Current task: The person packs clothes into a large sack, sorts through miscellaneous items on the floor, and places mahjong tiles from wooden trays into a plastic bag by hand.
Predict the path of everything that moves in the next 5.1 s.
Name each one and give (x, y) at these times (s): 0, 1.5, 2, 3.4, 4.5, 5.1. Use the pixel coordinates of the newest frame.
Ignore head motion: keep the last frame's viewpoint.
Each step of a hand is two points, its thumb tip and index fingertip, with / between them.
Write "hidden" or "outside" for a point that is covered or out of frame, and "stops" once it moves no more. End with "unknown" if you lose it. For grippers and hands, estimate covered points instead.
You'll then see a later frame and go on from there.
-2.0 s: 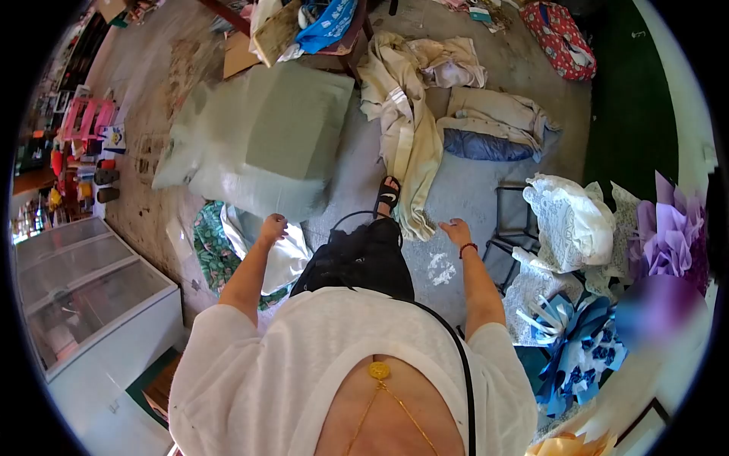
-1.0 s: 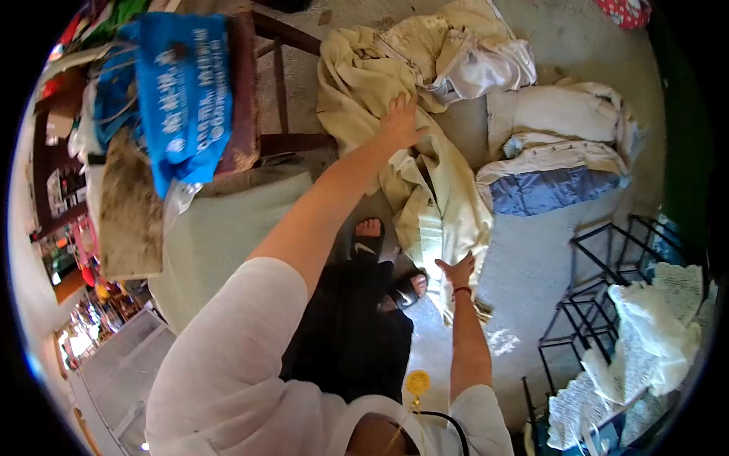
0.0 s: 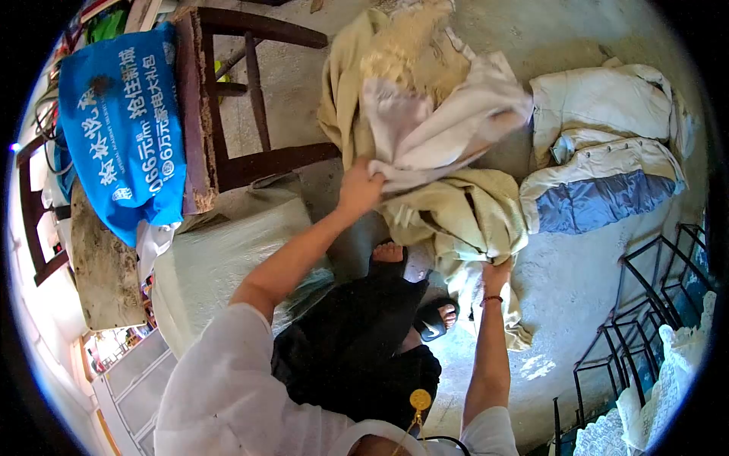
large green woven sack: (228, 262) (228, 262) (228, 262) (214, 308) (229, 336) (239, 318)
bundle of khaki and cream clothes: (433, 160) (416, 319) (257, 402) (113, 384) (178, 368) (184, 350)
right hand: (483, 258)/(507, 250) outside unknown

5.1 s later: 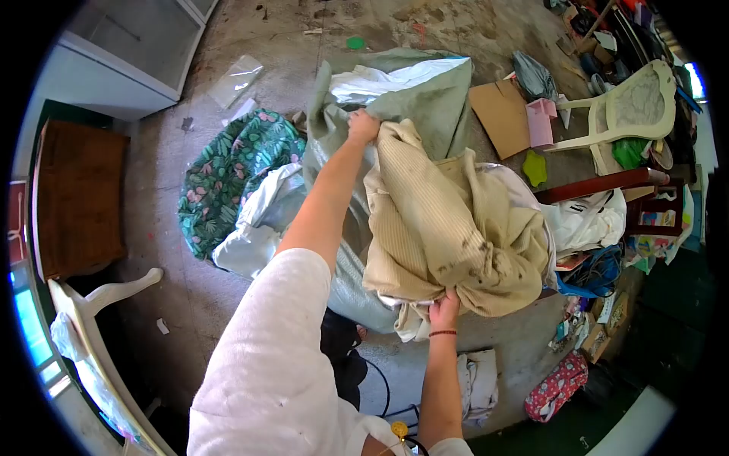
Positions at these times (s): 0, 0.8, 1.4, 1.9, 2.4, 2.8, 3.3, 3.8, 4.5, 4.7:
large green woven sack: (359, 160) (364, 170) (384, 260) (392, 306) (376, 271) (421, 270) (434, 253) (430, 271) (443, 266) (421, 299)
bundle of khaki and cream clothes: (456, 228) (480, 272) hidden hidden (484, 346) (390, 329) (533, 380) stops
left hand: (382, 120)/(362, 107) (387, 276)/(394, 262) outside outside outside outside outside (346, 196)/(315, 188) unknown
right hand: (447, 282)/(448, 271) (495, 346)/(492, 327) unknown

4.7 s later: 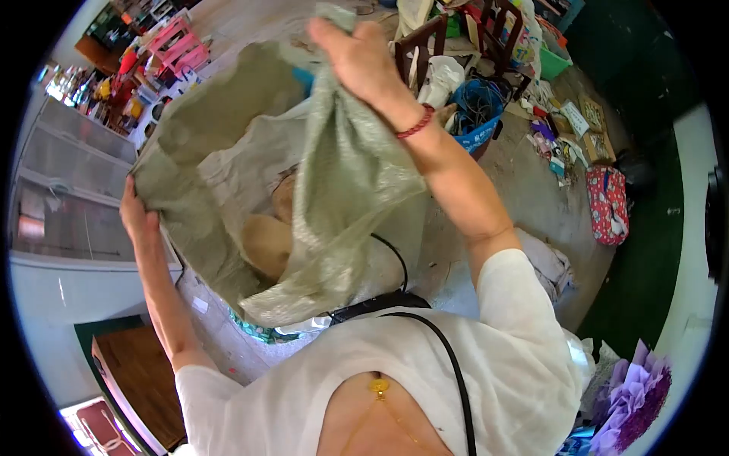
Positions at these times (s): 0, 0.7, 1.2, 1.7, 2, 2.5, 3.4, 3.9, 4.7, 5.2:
large green woven sack: (290, 188) (410, 182) (467, 194) (418, 183) (391, 185) (411, 181) (509, 183) (535, 189) (530, 211) (543, 218)
left hand: (131, 176)/(142, 169) (363, 180)/(365, 179) (461, 201)/(456, 198) (408, 205)/(404, 206) (382, 203)/(375, 206) (406, 199)/(395, 209) (520, 195)/(507, 202) (598, 267)/(585, 273) (601, 327)/(592, 323) (609, 353)/(602, 350)
right hand: (311, 34)/(329, 61) (484, 194)/(487, 203) (553, 280)/(551, 283) (535, 347)/(535, 349) (563, 288)/(563, 284) (570, 278)/(569, 280) (610, 202)/(609, 203) (583, 140)/(582, 143) (573, 128)/(571, 131) (540, 189)/(525, 175)

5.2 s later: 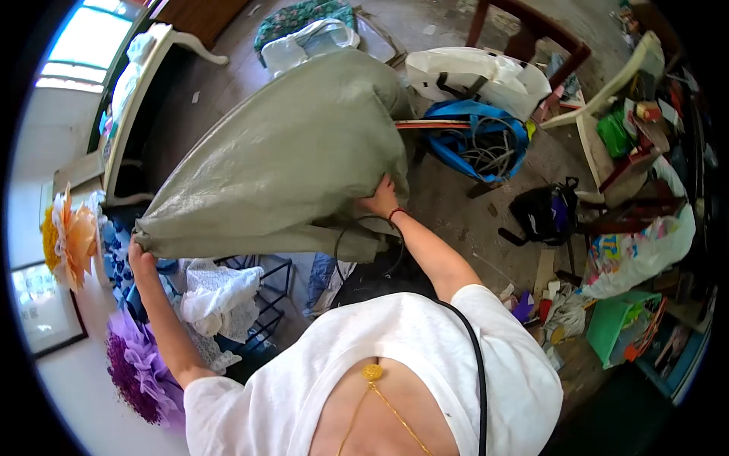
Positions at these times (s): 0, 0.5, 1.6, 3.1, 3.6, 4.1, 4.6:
large green woven sack: (296, 160) (294, 220) (262, 289) (319, 248) (336, 228) (346, 186) (346, 186)
blue printed bag of cables: (476, 139) (476, 139) (476, 139) (463, 142) (463, 131) (450, 118) (456, 121)
flat woven board with red edge: (431, 123) (431, 123) (431, 123) (431, 123) (431, 123) (431, 123) (420, 164)
left hand: (137, 229)/(143, 220) (178, 315)/(180, 302) (182, 365)/(183, 356) (155, 349)/(160, 341) (187, 268)/(194, 269) (303, 174)/(304, 179) (440, 164)/(445, 171)
right hand: (366, 194)/(386, 174) (358, 158)/(358, 156) (237, 260)/(240, 254) (460, 147)/(455, 148) (466, 124)/(464, 126) (467, 122)/(466, 118) (440, 153)/(432, 143)

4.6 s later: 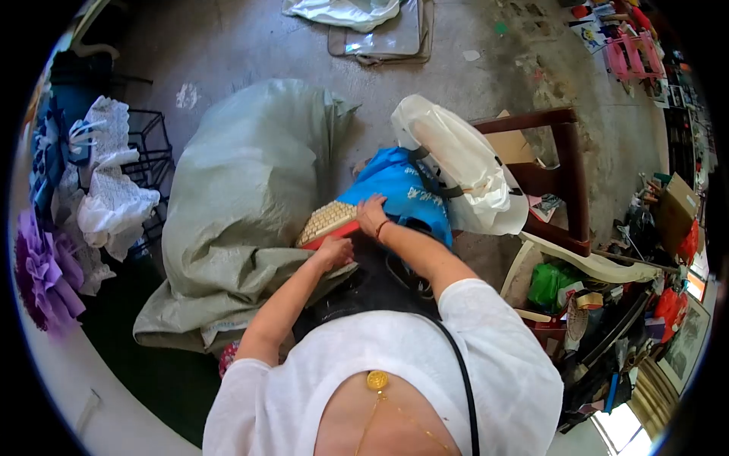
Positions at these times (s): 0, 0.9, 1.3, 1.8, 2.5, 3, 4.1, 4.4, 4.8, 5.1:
large green woven sack: (245, 205) (245, 205) (245, 205) (235, 233) (231, 296) (229, 308) (175, 269) (173, 280) (158, 344) (190, 268)
blue printed bag of cables: (404, 194) (417, 215) (401, 189) (390, 215) stops
flat woven board with red edge: (333, 225) (378, 151) (476, 134) (463, 149) (415, 252) stops
left hand: (351, 238)/(351, 246) (379, 193)/(382, 194) (422, 189)/(417, 182) (239, 286)/(239, 286) (244, 338)/(233, 331) (251, 356)/(268, 346) (182, 417)/(184, 412) (176, 398)/(180, 395) (167, 455)/(161, 448) outside
right hand: (364, 216)/(364, 199) (433, 200)/(442, 193) (455, 191)/(461, 186) (454, 200)/(461, 196) (268, 315)/(264, 306) (231, 344)/(229, 327) (269, 151)/(267, 131) (258, 207)/(270, 194) (165, 370)/(148, 365) (244, 239)/(235, 219)

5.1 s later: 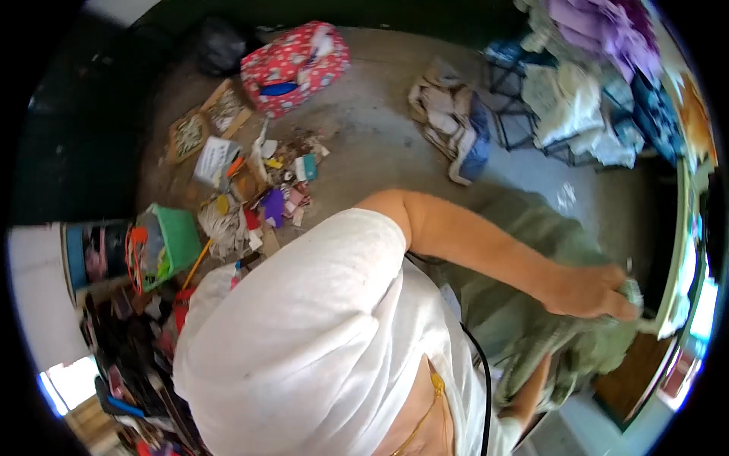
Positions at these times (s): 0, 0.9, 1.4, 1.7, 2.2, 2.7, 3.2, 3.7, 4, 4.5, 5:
large green woven sack: (535, 296) (521, 287) (509, 294) (513, 282) (513, 262) (505, 236) (533, 267) (476, 324) (469, 322) (459, 299) (502, 329)
left hand: (627, 302)/(607, 313) (369, 193)/(366, 198) (247, 235)/(248, 237) (249, 199)/(252, 202) (386, 220)/(397, 208) (461, 185)/(466, 181) (545, 239)/(549, 235) (463, 298)/(477, 296) (417, 281)/(437, 280) (404, 230)/(414, 232) (459, 365)/(476, 370)
right hand: (505, 309)/(515, 302) (453, 296)/(461, 294) (488, 331)/(488, 332) (551, 307)/(548, 300) (426, 161)/(420, 161) (516, 288)/(535, 294) (536, 384)/(538, 374) (459, 438)/(460, 428) (447, 429)/(448, 432) (565, 345)/(565, 347) (618, 349)/(618, 344)

